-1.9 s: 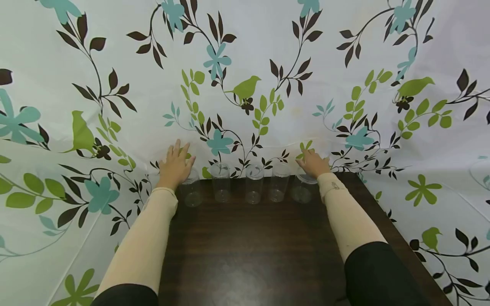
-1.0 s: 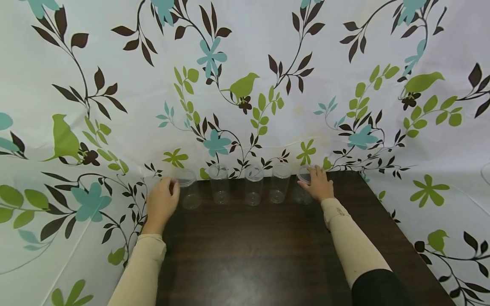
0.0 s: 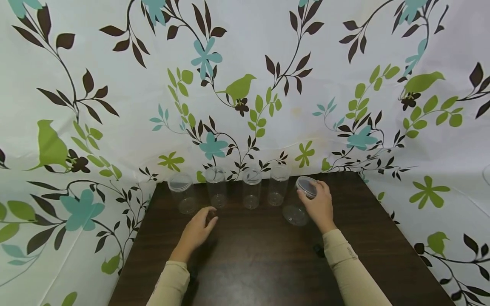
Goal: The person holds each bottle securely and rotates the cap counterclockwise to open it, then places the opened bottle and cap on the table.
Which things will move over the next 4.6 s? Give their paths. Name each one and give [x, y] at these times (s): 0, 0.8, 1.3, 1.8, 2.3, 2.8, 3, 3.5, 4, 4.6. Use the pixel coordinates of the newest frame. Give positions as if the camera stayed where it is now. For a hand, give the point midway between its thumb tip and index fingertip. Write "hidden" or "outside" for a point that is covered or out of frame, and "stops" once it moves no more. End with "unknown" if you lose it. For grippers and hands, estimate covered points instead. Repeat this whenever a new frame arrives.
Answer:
wide clear plastic jar: [299, 204] [247, 231] [246, 233] [244, 234] [243, 228] [244, 227] [241, 232] [239, 228] [238, 225] [238, 232]
wide translucent round lid: [307, 187] [258, 213] [260, 217] [260, 221] [265, 213] [258, 213] [256, 217] [254, 212] [248, 209] [248, 216]
left hand: [213, 217] [244, 233] [244, 237] [242, 239] [238, 236] [241, 233] [240, 238] [237, 233] [235, 232] [236, 236]
right hand: [305, 187] [251, 217] [252, 215] [251, 221] [257, 213] [251, 212] [247, 218] [247, 213] [241, 210] [240, 218]

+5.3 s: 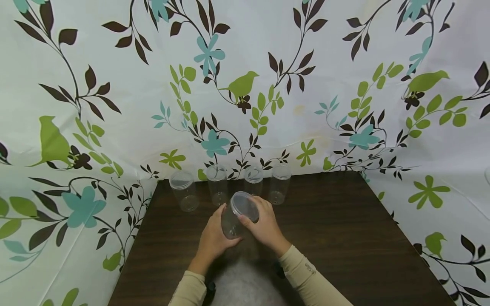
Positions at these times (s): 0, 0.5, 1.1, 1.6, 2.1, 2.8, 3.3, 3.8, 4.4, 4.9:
wide clear plastic jar: [235, 221] [237, 230] [235, 222] [237, 232] [235, 227] [237, 235] [232, 224] [234, 229] [231, 227] [229, 223]
wide translucent round lid: [245, 207] [247, 213] [246, 208] [245, 214] [243, 209] [244, 215] [237, 207] [242, 211] [235, 208] [234, 206]
left hand: [231, 224] [233, 233] [232, 227] [233, 236] [232, 230] [234, 237] [227, 227] [230, 233] [228, 231] [224, 226]

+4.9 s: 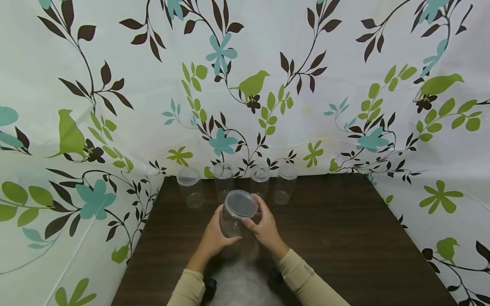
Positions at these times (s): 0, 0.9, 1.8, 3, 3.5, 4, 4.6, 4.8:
wide clear plastic jar: [235, 221] [239, 226] [243, 236] [238, 222] [242, 237] [233, 222] [237, 225] [237, 233]
wide translucent round lid: [241, 204] [242, 206] [248, 216] [245, 204] [247, 216] [236, 203] [242, 208] [243, 213]
left hand: [230, 224] [235, 227] [238, 235] [233, 225] [236, 235] [227, 225] [231, 228] [232, 232]
right hand: [244, 207] [256, 202] [248, 214] [246, 206] [249, 213] [250, 208] [243, 209] [241, 213]

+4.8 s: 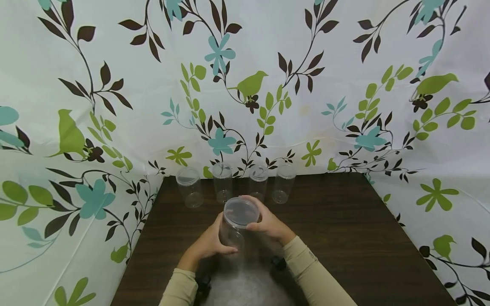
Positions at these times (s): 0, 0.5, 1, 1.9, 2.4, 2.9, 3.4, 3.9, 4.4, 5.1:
wide clear plastic jar: [237, 232] [237, 229] [232, 222] [238, 232] [233, 221] [237, 228] [239, 239] [229, 219] [232, 223] [233, 226]
wide translucent round lid: [242, 212] [241, 208] [237, 204] [241, 211] [238, 203] [241, 209] [242, 217] [233, 201] [235, 205] [235, 206]
left hand: [231, 231] [232, 229] [228, 223] [232, 231] [228, 222] [231, 230] [235, 241] [224, 222] [227, 225] [229, 229]
right hand: [241, 212] [247, 205] [243, 207] [245, 209] [244, 207] [241, 211] [247, 211] [244, 206] [236, 206] [243, 202]

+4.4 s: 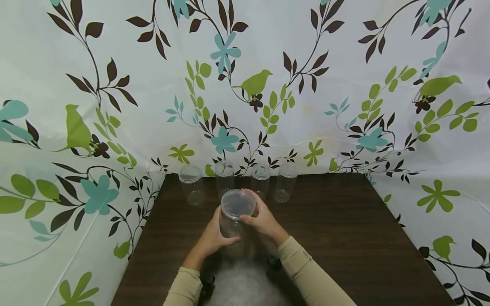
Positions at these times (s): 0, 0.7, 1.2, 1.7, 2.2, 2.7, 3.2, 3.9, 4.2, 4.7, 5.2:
wide clear plastic jar: [234, 221] [236, 224] [230, 217] [239, 228] [239, 224] [240, 223] [240, 224] [240, 222] [237, 219] [213, 215] [184, 217]
wide translucent round lid: [238, 203] [238, 204] [234, 200] [242, 206] [242, 205] [247, 206] [308, 190] [330, 212] stops
left hand: [230, 222] [231, 226] [226, 219] [233, 228] [235, 228] [236, 227] [234, 228] [233, 226] [232, 223] [206, 219] [178, 223]
right hand: [239, 204] [246, 200] [240, 204] [244, 208] [250, 203] [248, 205] [313, 191] [336, 220] [340, 219] [331, 217] [309, 202]

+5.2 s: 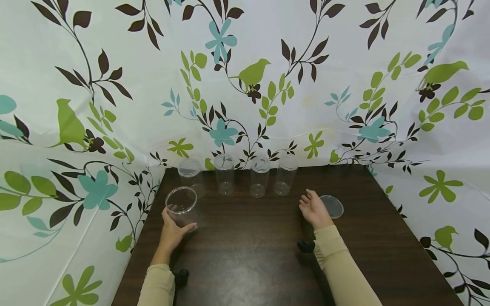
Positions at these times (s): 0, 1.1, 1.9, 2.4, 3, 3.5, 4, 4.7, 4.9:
narrow clear plastic jar: [286, 177] [290, 178] [258, 211] [249, 219] [246, 214] [250, 218] [247, 210] [249, 218] [248, 221]
small translucent round lid: [289, 163] [296, 163] [254, 191] [240, 204] [236, 199] [241, 203] [236, 197] [241, 202] [239, 205]
left hand: [178, 217] [172, 217] [229, 211] [242, 206] [239, 199] [235, 201] [238, 199] [234, 201] [239, 206]
right hand: [309, 195] [289, 176] [252, 214] [241, 224] [241, 217] [242, 219] [243, 214] [242, 222] [240, 225]

